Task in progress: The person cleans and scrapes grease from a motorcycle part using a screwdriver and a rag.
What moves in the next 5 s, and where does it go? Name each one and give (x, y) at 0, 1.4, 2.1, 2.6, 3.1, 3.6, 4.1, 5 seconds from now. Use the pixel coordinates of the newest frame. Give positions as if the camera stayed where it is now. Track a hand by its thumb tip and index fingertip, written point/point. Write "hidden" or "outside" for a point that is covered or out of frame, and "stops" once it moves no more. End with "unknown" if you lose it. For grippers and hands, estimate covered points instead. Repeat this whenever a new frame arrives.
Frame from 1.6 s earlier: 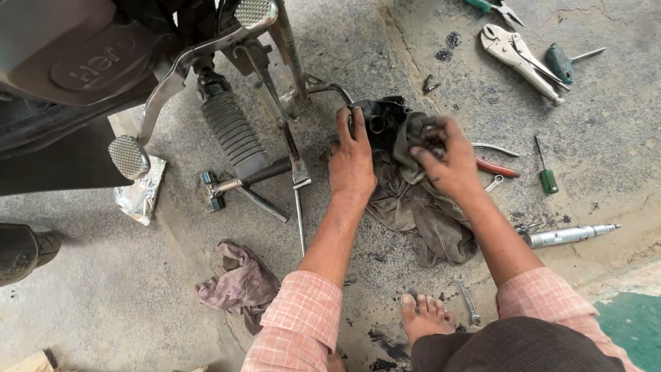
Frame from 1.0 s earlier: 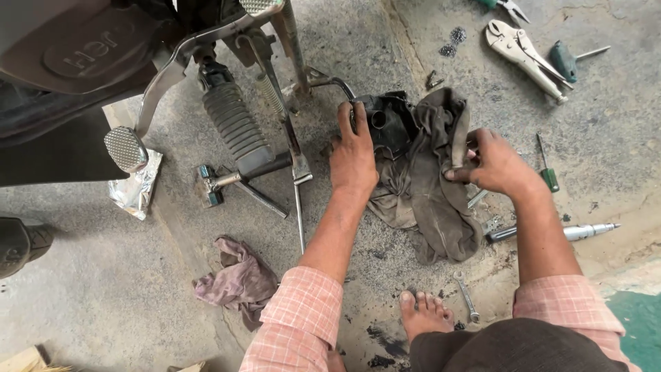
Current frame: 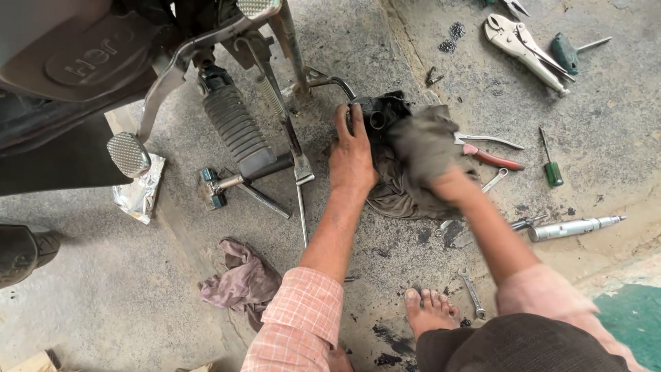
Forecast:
dirty grey-brown rag: (418, 165) (418, 152) (412, 172) (414, 171) (415, 188) (426, 180) (450, 167) (421, 179)
black metal sprocket cover: (379, 119) (376, 121) (377, 130) (375, 133) (384, 130) (380, 137) (391, 138) (380, 136)
left hand: (365, 164)/(353, 103) (371, 167)/(352, 109) (371, 174)/(347, 115) (371, 174)/(348, 115) (369, 177)/(351, 116) (368, 176)/(348, 118) (374, 178)/(352, 120) (377, 179)/(350, 123)
right hand: (422, 158)/(411, 145) (402, 171)/(403, 153) (407, 168)/(410, 146) (424, 150)/(418, 134) (418, 168)/(401, 140) (421, 151)/(413, 132) (495, 135)/(514, 124) (422, 166)/(396, 132)

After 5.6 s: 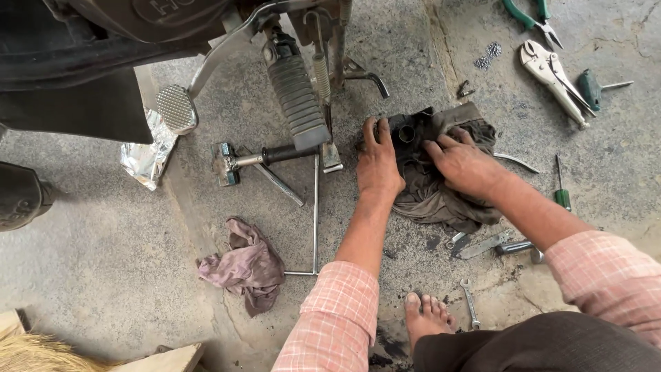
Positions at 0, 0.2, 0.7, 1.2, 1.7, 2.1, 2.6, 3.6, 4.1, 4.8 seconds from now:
dirty grey-brown rag: (444, 186) (445, 187) (447, 188) (460, 179) (451, 184) (442, 196) (445, 197) (444, 177) (441, 168) (452, 168)
black metal sprocket cover: (409, 136) (410, 137) (406, 135) (421, 142) (401, 152) (401, 152) (401, 152) (413, 131) (406, 131) (409, 128)
left hand: (394, 179)/(382, 119) (393, 178)/(381, 120) (394, 177)/(381, 120) (387, 176)/(381, 112) (327, 219)/(361, 195) (342, 243)/(348, 214) (374, 194)/(350, 156) (407, 189)/(375, 122) (400, 192)/(371, 128) (405, 190)/(369, 130)
right hand: (447, 174)/(429, 142) (446, 173)/(429, 149) (428, 161)/(421, 155) (514, 130)/(496, 113) (524, 149)/(510, 117) (478, 166)/(467, 139) (444, 169)/(451, 157) (412, 175)/(405, 141) (417, 187)/(394, 160) (406, 177)/(398, 155)

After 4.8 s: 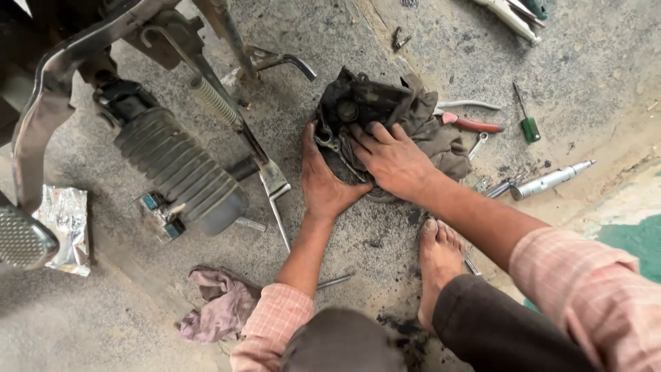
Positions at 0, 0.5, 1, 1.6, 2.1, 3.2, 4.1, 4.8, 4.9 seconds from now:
dirty grey-brown rag: (418, 139) (422, 147) (428, 136) (425, 142) (429, 132) (413, 141) (410, 145) (432, 135) (416, 138)
black metal sprocket cover: (356, 112) (364, 110) (367, 108) (370, 120) (369, 108) (369, 104) (365, 111) (368, 102) (363, 108)
left hand: (374, 178)/(311, 126) (382, 173)/(317, 120) (387, 178)/(323, 122) (383, 176)/(323, 120) (386, 172)/(321, 119) (384, 162)/(323, 116) (383, 174)/(324, 123) (384, 159)/(327, 114) (385, 167)/(327, 114)
right hand: (371, 165)/(354, 142) (391, 153)/(364, 133) (381, 160)/(364, 137) (414, 144)/(397, 122) (390, 167)/(372, 156) (385, 158)/(376, 133) (385, 146)/(384, 113) (366, 149)/(366, 126) (375, 138)/(378, 111)

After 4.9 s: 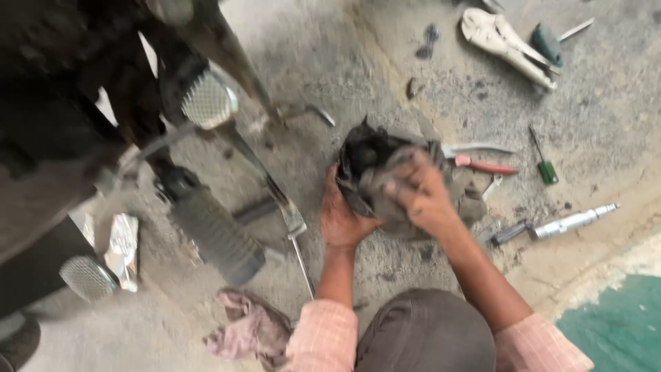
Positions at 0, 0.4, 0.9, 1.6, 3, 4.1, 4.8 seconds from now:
dirty grey-brown rag: (418, 186) (431, 180) (413, 179) (460, 202) (428, 184) (419, 191) (416, 197)
black metal sprocket cover: (370, 157) (379, 147) (364, 156) (379, 162) (380, 143) (373, 143) (377, 151)
right hand: (381, 183)/(384, 160) (358, 170)/(353, 139) (374, 144)/(373, 126) (505, 194)/(532, 172) (338, 173)/(353, 111) (372, 172)/(361, 146) (414, 188)/(417, 169)

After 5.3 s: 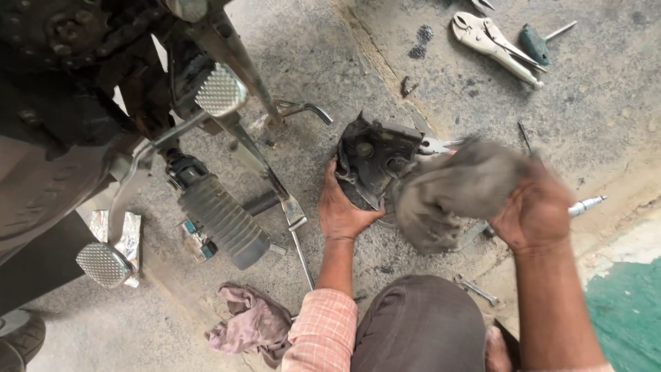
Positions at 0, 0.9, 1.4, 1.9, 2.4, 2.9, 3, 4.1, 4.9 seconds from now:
dirty grey-brown rag: (449, 191) (410, 195) (403, 188) (401, 199) (397, 199) (399, 199) (402, 202) (398, 189) (412, 200)
black metal sprocket cover: (374, 160) (384, 148) (381, 147) (379, 148) (378, 146) (382, 149) (383, 151) (381, 146) (368, 154)
left hand: (385, 208)/(331, 159) (382, 199)/(336, 163) (388, 207)/(339, 165) (380, 199)/(352, 165) (387, 205)/(340, 163) (383, 201)/(345, 164) (384, 200)/(347, 164) (376, 191)/(334, 158) (385, 200)/(333, 151)
right hand: (499, 166)/(478, 152) (377, 211)/(361, 199) (359, 193)/(374, 191) (375, 196)/(371, 199) (377, 198)/(377, 173) (347, 201)/(348, 173) (351, 200)/(349, 175) (352, 201)/(363, 161) (408, 193)/(416, 165)

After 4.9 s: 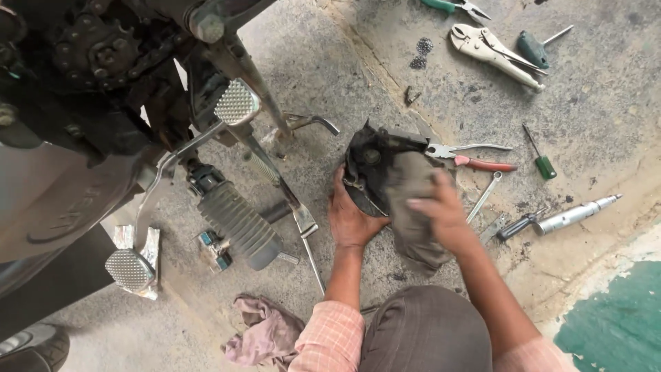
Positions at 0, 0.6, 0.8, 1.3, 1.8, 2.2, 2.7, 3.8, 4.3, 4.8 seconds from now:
dirty grey-brown rag: (418, 209) (434, 223) (434, 213) (421, 216) (420, 201) (424, 237) (439, 235) (434, 215) (446, 232) (458, 235)
black metal sprocket cover: (374, 167) (379, 170) (380, 166) (373, 168) (376, 162) (376, 176) (389, 167) stops
pink rag: (263, 331) (263, 331) (263, 331) (263, 331) (263, 331) (263, 331) (263, 331) (275, 364) (276, 361) (246, 350)
left hand: (392, 211)/(340, 166) (396, 207)/(342, 167) (394, 209)/(343, 165) (399, 207)/(340, 165) (393, 203)/(343, 166) (391, 216)/(337, 173) (375, 269)/(339, 200) (281, 370)/(275, 331) (278, 358)/(274, 319) (375, 257)/(352, 244)
right hand: (414, 202)/(420, 175) (453, 203)/(440, 192) (443, 197)/(433, 176) (415, 195)/(406, 189) (389, 210)/(389, 197) (430, 205)/(408, 189) (444, 199)/(447, 180) (447, 180)/(464, 151) (465, 197)/(453, 188) (507, 219)/(515, 168)

